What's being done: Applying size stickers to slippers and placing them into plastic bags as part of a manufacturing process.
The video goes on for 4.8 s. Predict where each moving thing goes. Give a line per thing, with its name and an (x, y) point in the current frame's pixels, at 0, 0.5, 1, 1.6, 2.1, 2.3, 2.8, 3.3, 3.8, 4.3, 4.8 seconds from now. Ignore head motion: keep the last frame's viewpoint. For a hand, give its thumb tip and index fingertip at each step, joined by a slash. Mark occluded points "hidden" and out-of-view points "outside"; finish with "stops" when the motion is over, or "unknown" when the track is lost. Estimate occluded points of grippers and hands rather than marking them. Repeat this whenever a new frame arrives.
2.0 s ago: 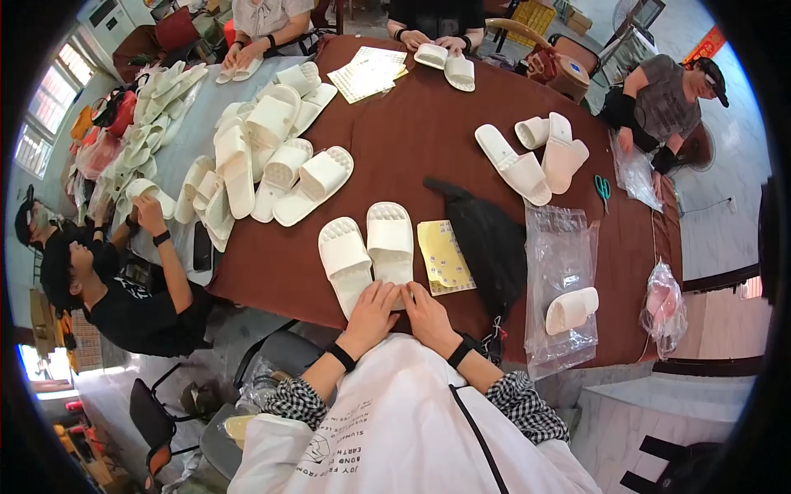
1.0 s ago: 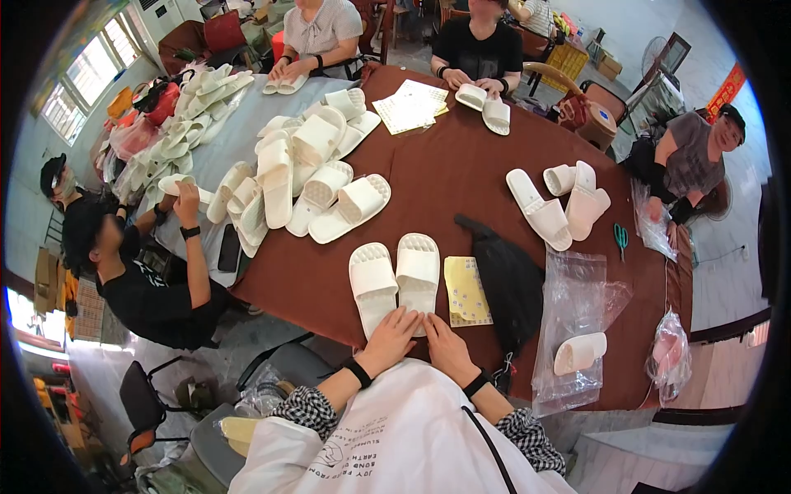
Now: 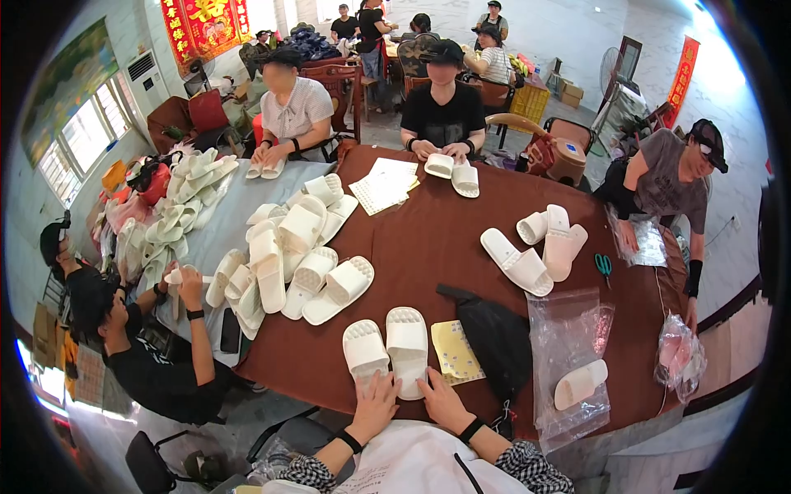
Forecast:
white slide slipper: (366, 358) (362, 345) (360, 345) (361, 346) (285, 223) (311, 277) stops
white slide slipper: (407, 350) (402, 347) (400, 353) (398, 360) (315, 227) (329, 258) (340, 258) stops
large white slide slipper: (557, 242) (557, 242) (557, 242) (557, 242) (557, 242) (557, 242) (557, 242) (557, 242) (557, 242) (557, 241) (485, 205)
large white slide slipper: (517, 262) (517, 262) (517, 262) (517, 262) (517, 262) (517, 262) (517, 262) (517, 262) (515, 267) (520, 268) (472, 261)
left hand: (396, 408)/(400, 383) (370, 399)/(370, 366) (378, 374)/(366, 350) (383, 356)/(373, 344) (314, 255)/(293, 231) (335, 292)/(318, 268) (390, 347)/(384, 319) unknown
right hand: (429, 398)/(422, 379) (417, 393)/(409, 379) (414, 400)/(404, 384) (416, 395)/(413, 388) (416, 393)/(414, 388) (410, 393)/(409, 389) (408, 396)/(406, 390) (534, 276)/(529, 268) (541, 278)/(548, 271) (552, 268)/(545, 266) (521, 248)/(519, 238)

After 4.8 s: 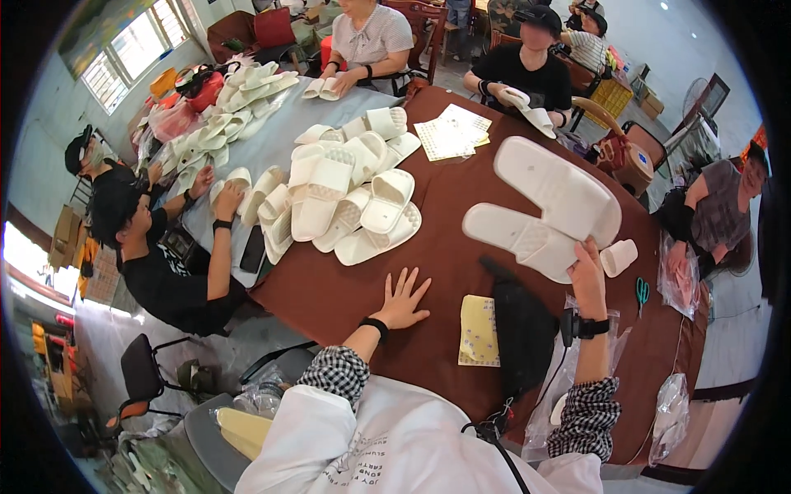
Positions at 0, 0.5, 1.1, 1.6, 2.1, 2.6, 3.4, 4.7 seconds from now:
large white slide slipper: (559, 189) (408, 298) (399, 289) (392, 295) stops
large white slide slipper: (524, 241) (433, 339) (433, 325) (430, 321) (433, 319) stops
left hand: (428, 314)/(426, 280) (334, 311)/(341, 304) (383, 330)/(384, 303) (388, 347)/(388, 318) (403, 357)/(412, 332) (403, 358)/(414, 335) (414, 361)/(416, 330) (459, 370)/(473, 349)
right hand: (579, 246)/(578, 233) (447, 300)/(444, 285) (431, 353)/(434, 333) (424, 362)/(425, 340) (422, 346)/(423, 340) (421, 344)/(423, 336) (480, 345)/(484, 344) (478, 342)/(483, 341)

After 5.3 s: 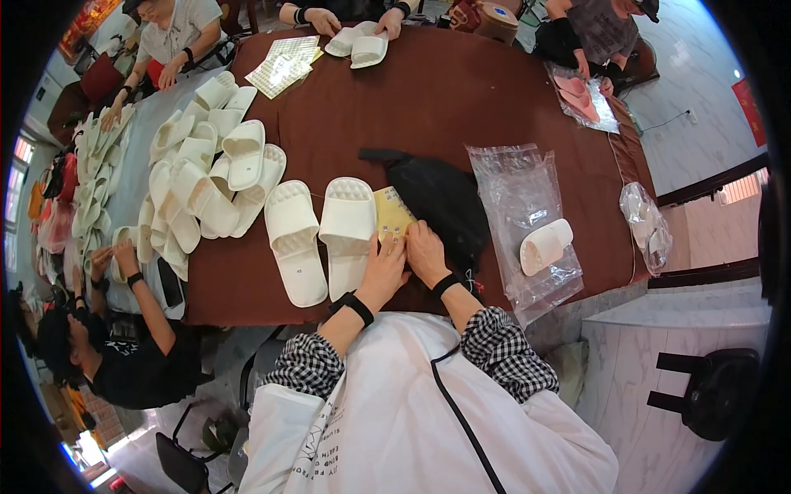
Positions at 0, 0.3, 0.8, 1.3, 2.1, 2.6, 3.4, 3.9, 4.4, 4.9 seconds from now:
left hand: (406, 274)/(404, 247) (408, 273)/(404, 245) (408, 270)/(404, 245) (375, 269)/(377, 250) (387, 278)/(393, 259) (362, 281)/(365, 259) (302, 270)/(300, 266) (303, 283)/(299, 268) (309, 289)/(305, 264) (311, 288)/(306, 265)
right hand: (407, 237)/(412, 234) (409, 235)/(413, 229) (411, 235)/(415, 232) (412, 236)/(410, 234) (404, 246)/(408, 243) (389, 255)/(392, 250) (311, 269)/(311, 262) (308, 261)/(311, 254) (309, 258)/(312, 253) (308, 255)/(313, 248)

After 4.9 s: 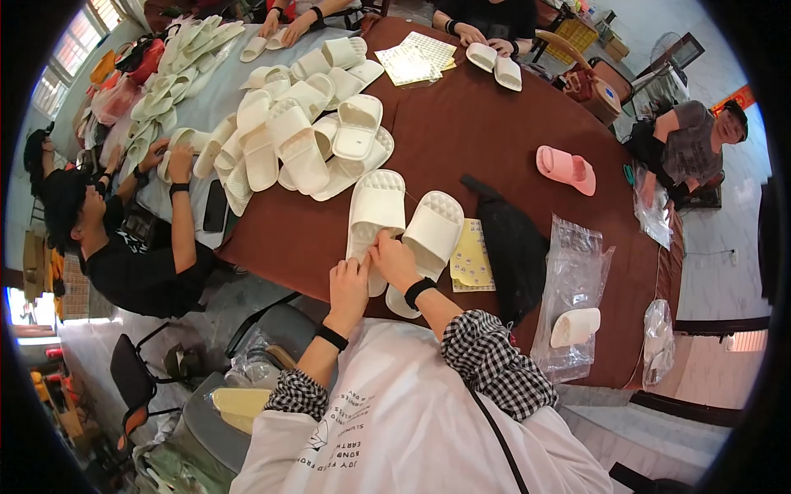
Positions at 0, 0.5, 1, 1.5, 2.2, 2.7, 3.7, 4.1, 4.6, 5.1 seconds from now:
left hand: (362, 277)/(368, 254) (361, 277)/(368, 253) (362, 277)/(368, 255) (361, 276)/(367, 254) (356, 275)/(363, 251) (422, 271)/(433, 249) (437, 297)/(454, 280) stops
right hand: (372, 246)/(379, 241) (374, 243)/(381, 241) (375, 241)/(382, 237) (373, 242)/(380, 239) (375, 251)/(376, 248) (433, 274)/(438, 271) (459, 275)/(463, 273) stops

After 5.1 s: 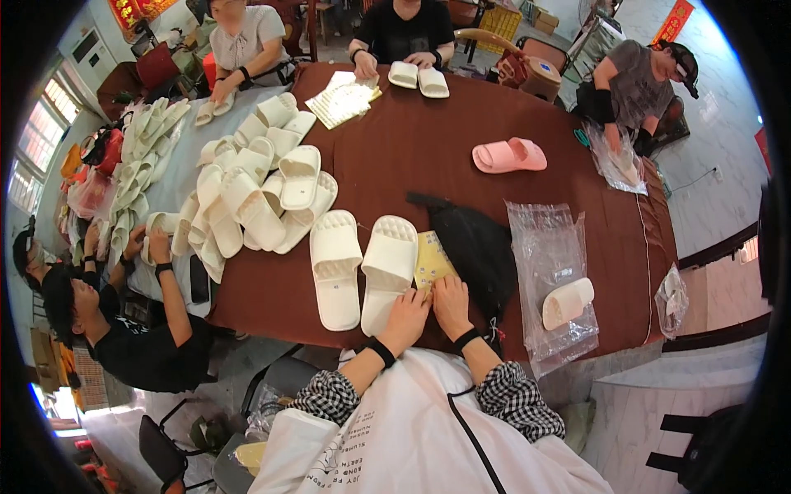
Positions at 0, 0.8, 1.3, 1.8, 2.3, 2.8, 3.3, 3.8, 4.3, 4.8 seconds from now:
large white slide slipper: (335, 269) (335, 269) (335, 269) (335, 269) (336, 263) (339, 268) (341, 279) (241, 191) (266, 162) (273, 162)
large white slide slipper: (388, 272) (388, 272) (388, 272) (388, 272) (390, 273) (392, 264) (393, 280) (301, 193) (225, 171) (225, 171)
left hand: (423, 314)/(429, 295) (424, 315)/(430, 296) (425, 316)/(429, 296) (370, 298)/(362, 291) (368, 272)/(354, 258) (372, 260)/(364, 267) (369, 281)/(364, 284) (274, 194)/(266, 197) (277, 195)/(270, 174) (368, 263)/(365, 234)
right hand: (434, 289)/(437, 289) (436, 303)/(434, 294) (436, 308)/(436, 297) (426, 336)/(431, 331) (425, 335)/(430, 328) (428, 335)/(434, 330) (428, 335)/(433, 328) (425, 336)/(431, 331) (418, 339)/(424, 333) (418, 349)/(423, 340)

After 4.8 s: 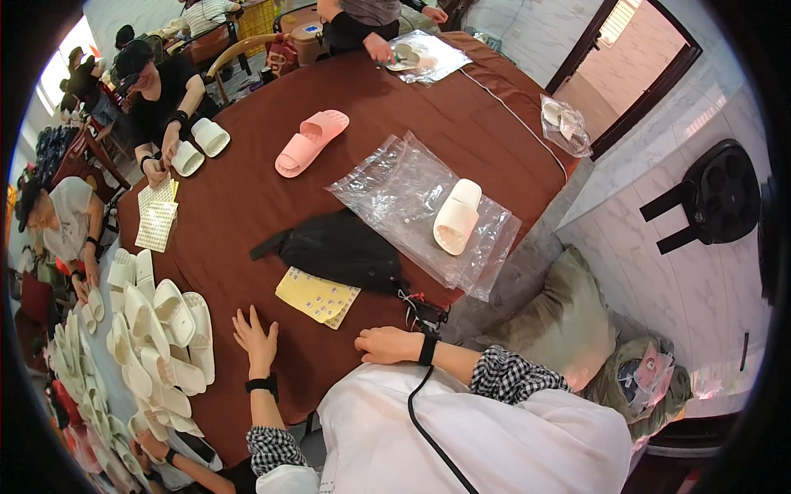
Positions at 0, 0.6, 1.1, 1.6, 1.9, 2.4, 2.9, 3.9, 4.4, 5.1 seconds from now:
pink slide slipper: (302, 151) (302, 151) (323, 144) (250, 250) (256, 355) (267, 366) (264, 399) (262, 366) (260, 362) hidden
pink slide slipper: (326, 127) (326, 127) (351, 119) (238, 210) (305, 358) (314, 357) (296, 367) (285, 341) (287, 335) hidden
right hand: (365, 360)/(364, 349) (301, 166)/(298, 165) (327, 145)/(331, 128) (263, 238)/(262, 226) (301, 346)/(284, 341) (330, 377)/(298, 368) (317, 375)/(300, 373) (299, 336)/(283, 336) (303, 348)/(303, 342) (313, 290)/(317, 286)

